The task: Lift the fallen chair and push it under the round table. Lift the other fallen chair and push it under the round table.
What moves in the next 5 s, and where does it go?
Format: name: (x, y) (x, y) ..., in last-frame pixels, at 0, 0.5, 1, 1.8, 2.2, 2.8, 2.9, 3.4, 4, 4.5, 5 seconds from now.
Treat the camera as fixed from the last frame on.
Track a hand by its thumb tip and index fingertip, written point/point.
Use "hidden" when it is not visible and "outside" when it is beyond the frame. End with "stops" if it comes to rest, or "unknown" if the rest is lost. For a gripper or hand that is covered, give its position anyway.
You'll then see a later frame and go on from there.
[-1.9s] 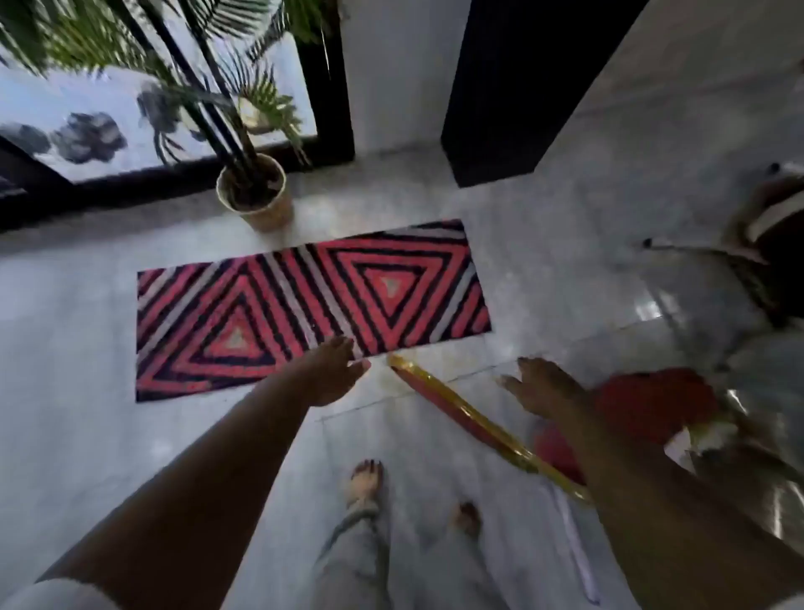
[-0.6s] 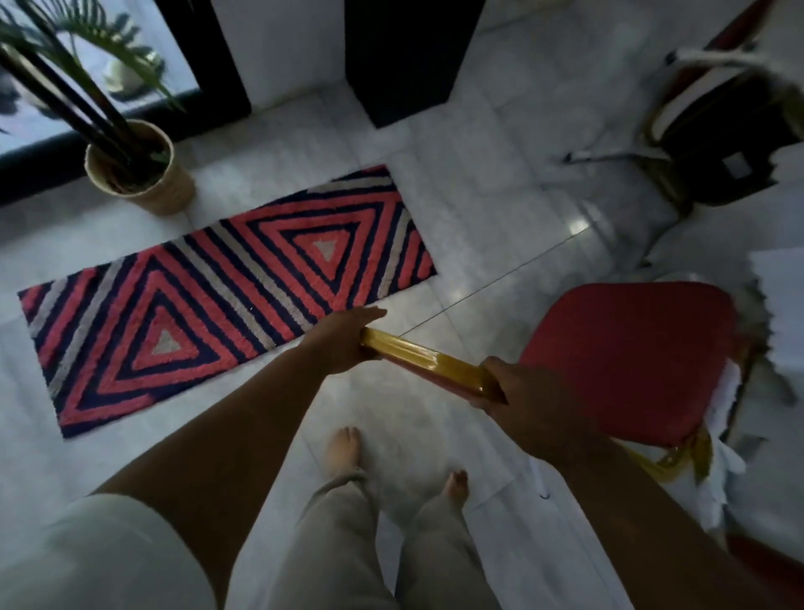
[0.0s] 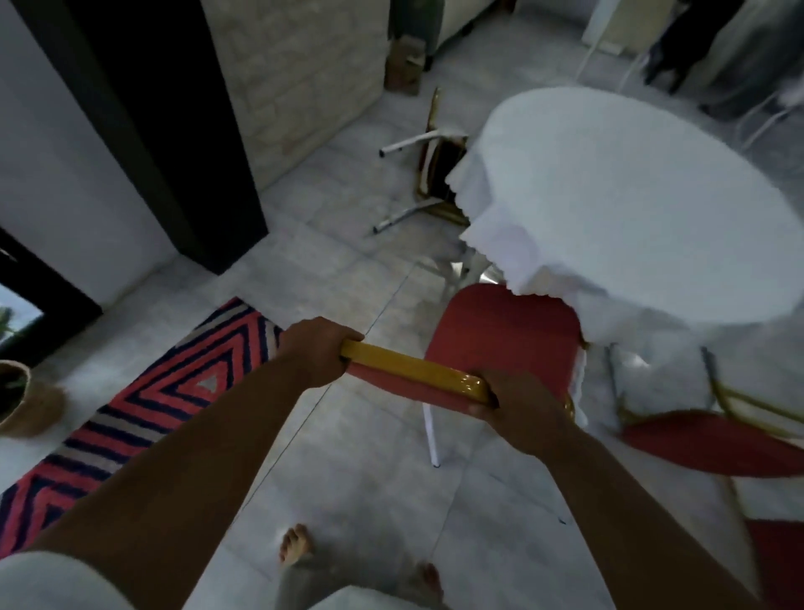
red chair with gold frame: (490, 358) (525, 368) (528, 374) (522, 360) (529, 355) (515, 347) stops
left hand: (348, 354)/(365, 332) (538, 400)/(561, 363) (609, 448)/(604, 375) (596, 336)/(572, 297) (599, 309)/(578, 277) outside/(788, 320) outside outside outside outside outside
right hand: (470, 406)/(468, 378) (650, 469)/(640, 464) (643, 484)/(645, 460) (671, 369)/(681, 356) (674, 342)/(676, 332) outside outside outside outside outside outside

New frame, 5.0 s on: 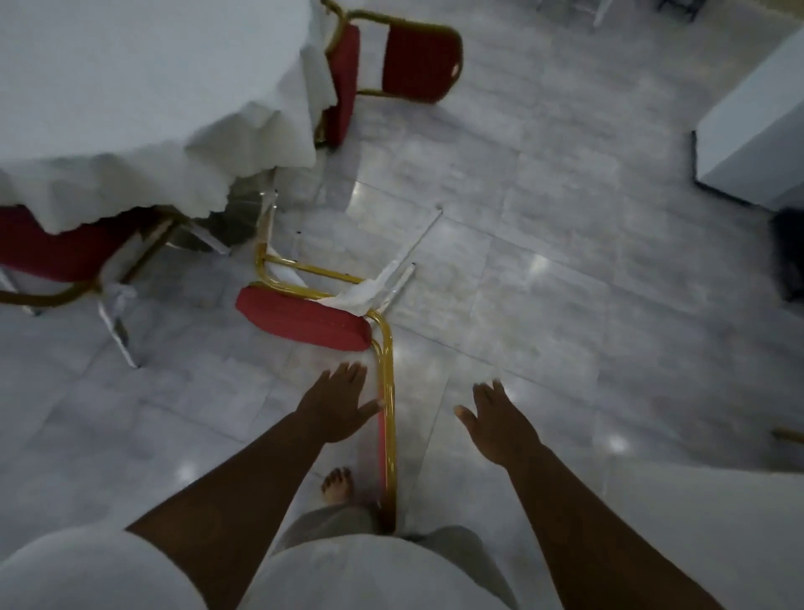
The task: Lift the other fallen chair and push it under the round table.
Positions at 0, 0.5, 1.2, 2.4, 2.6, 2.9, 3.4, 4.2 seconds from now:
red chair with gold frame: (345, 327) (345, 327) (355, 342) (379, 255) (388, 231) (409, 190) (424, 171) (431, 163)
left hand: (383, 399)/(361, 362) (367, 427)/(322, 426) (441, 552)/(414, 572) (471, 388)/(451, 386) (499, 319)/(461, 305) (559, 201)/(520, 182) (546, 174)/(522, 146) (572, 113)/(529, 91)
right hand: (459, 403)/(477, 385) (398, 347)/(397, 328) (404, 502)/(387, 497) (501, 281)/(497, 279) (525, 235)/(520, 223) (580, 185)/(552, 166) (586, 53)/(569, 85) (585, 23)/(582, 59)

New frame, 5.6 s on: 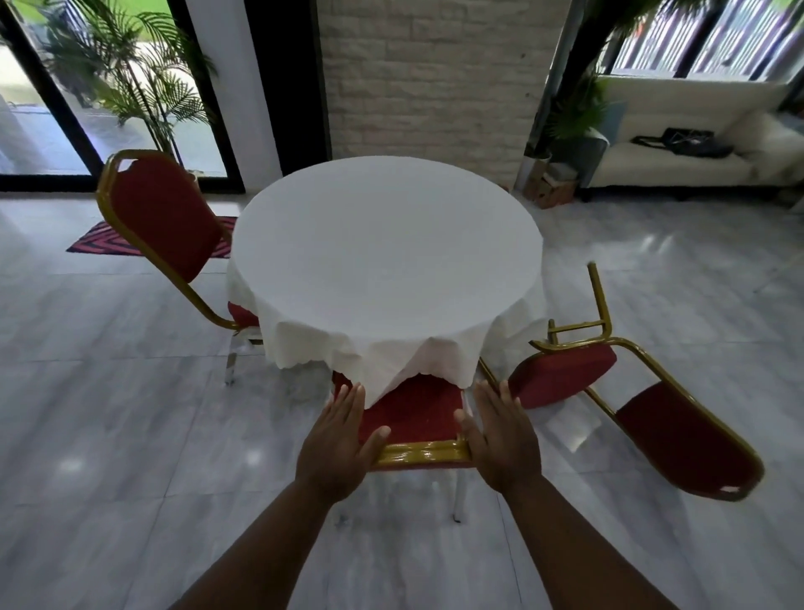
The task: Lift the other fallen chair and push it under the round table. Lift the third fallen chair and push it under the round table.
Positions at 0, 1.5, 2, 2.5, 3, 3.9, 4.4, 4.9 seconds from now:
red chair with gold frame: (408, 428) hidden (513, 374) stops
red chair with gold frame: (603, 377) (603, 377) (603, 377) (603, 377) (601, 380) (606, 335) (602, 300) (590, 270)
left hand: (383, 423)/(358, 384) outside/(786, 357) (788, 332)/(719, 337) outside/(779, 429) (799, 458)/(774, 491) (802, 405)/(779, 407) (801, 324)/(773, 321) (763, 251)/(740, 248)
right hand: (462, 409)/(476, 381) outside outside (780, 382)/(743, 372) (752, 433)/(741, 439) (784, 345)/(783, 349) (781, 274)/(774, 276) (758, 216)/(751, 220)

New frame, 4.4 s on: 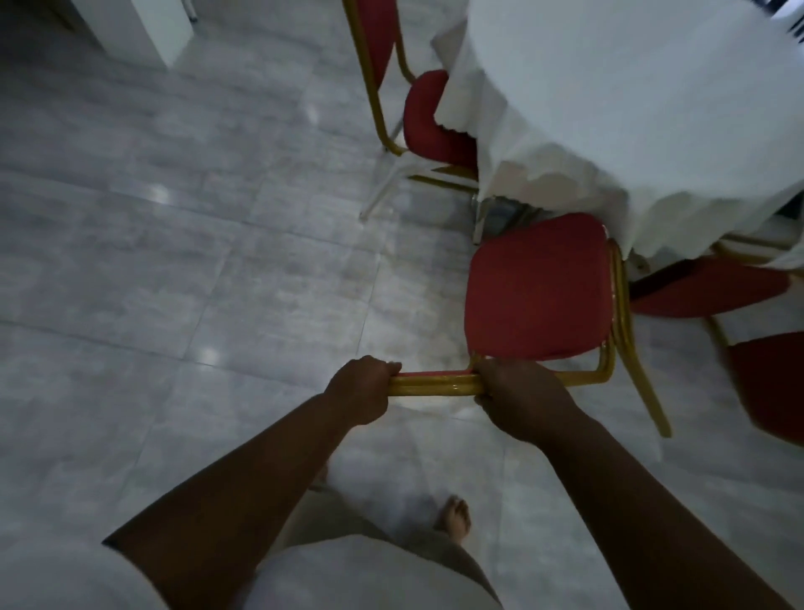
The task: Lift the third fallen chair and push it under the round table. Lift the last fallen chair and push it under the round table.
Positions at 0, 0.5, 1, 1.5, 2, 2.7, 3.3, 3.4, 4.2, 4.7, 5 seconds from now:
red chair with gold frame: (528, 321) (592, 336) (612, 335) (614, 359) (615, 352) (610, 296) (563, 287) stops
left hand: (383, 386)/(402, 362) (546, 428)/(554, 373) (581, 434)/(616, 403) (700, 453)/(715, 437) outside/(751, 357) (766, 278)/(711, 230) outside/(755, 214) outside outside outside outside
right hand: (477, 394)/(475, 379) (645, 438)/(631, 416) (764, 468)/(752, 446) outside outside outside outside outside outside outside outside

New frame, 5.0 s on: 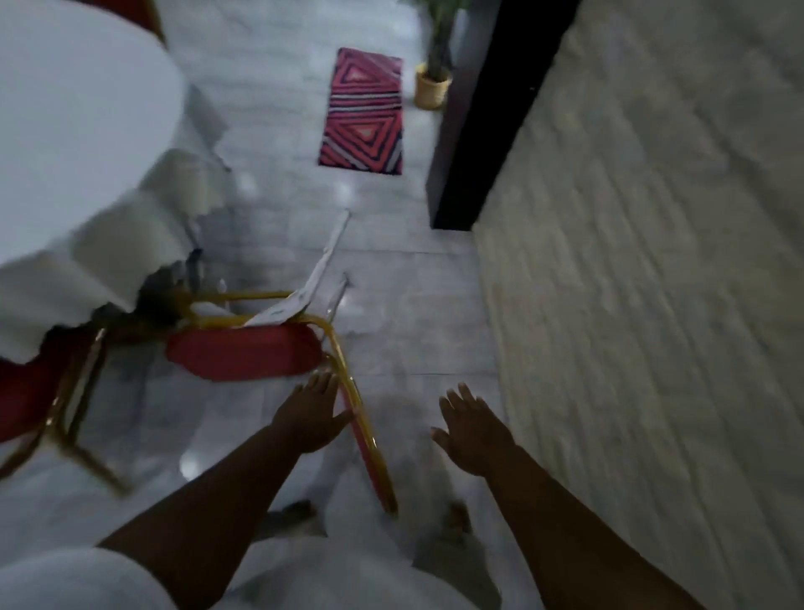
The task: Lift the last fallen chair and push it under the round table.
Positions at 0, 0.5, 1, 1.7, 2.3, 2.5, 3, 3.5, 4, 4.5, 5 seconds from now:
red chair with gold frame: (295, 352) (295, 352) (295, 352) (315, 378) (277, 351) (271, 323) (305, 239) (330, 192) (347, 168) (344, 143) (339, 138)
left hand: (357, 408)/(334, 372) (337, 514)/(293, 515) (371, 530)/(346, 551) (382, 508)/(376, 518) (377, 506)/(328, 517) (366, 498)/(316, 503) (355, 334)/(333, 309) (402, 187)/(370, 168) (404, 133)/(368, 142) (401, 103)/(365, 120) (388, 86)/(349, 106)
right hand: (437, 425)/(444, 393) (369, 449)/(353, 418) (380, 479)/(355, 468) (381, 477)/(375, 484) (365, 432)/(342, 450) (352, 381)/(331, 396) (379, 216)/(368, 223) (389, 119)/(378, 147) (405, 78)/(377, 92) (393, 53)/(372, 74) (387, 64)/(373, 79)

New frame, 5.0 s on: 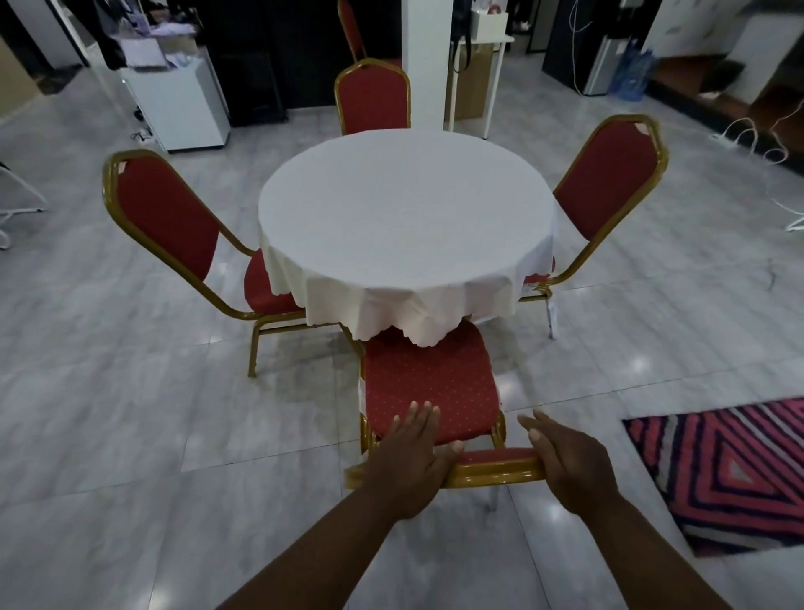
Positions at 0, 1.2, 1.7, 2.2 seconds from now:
red chair with gold frame: (430, 409) (453, 368) (447, 361) (440, 328)
left hand: (458, 441)/(438, 403) (454, 362)/(436, 341) (455, 363)/(437, 345) (469, 371)/(485, 351)
right hand: (537, 431)/(520, 419) (522, 350)/(511, 354) (523, 351)/(510, 350) (546, 350)/(565, 349)

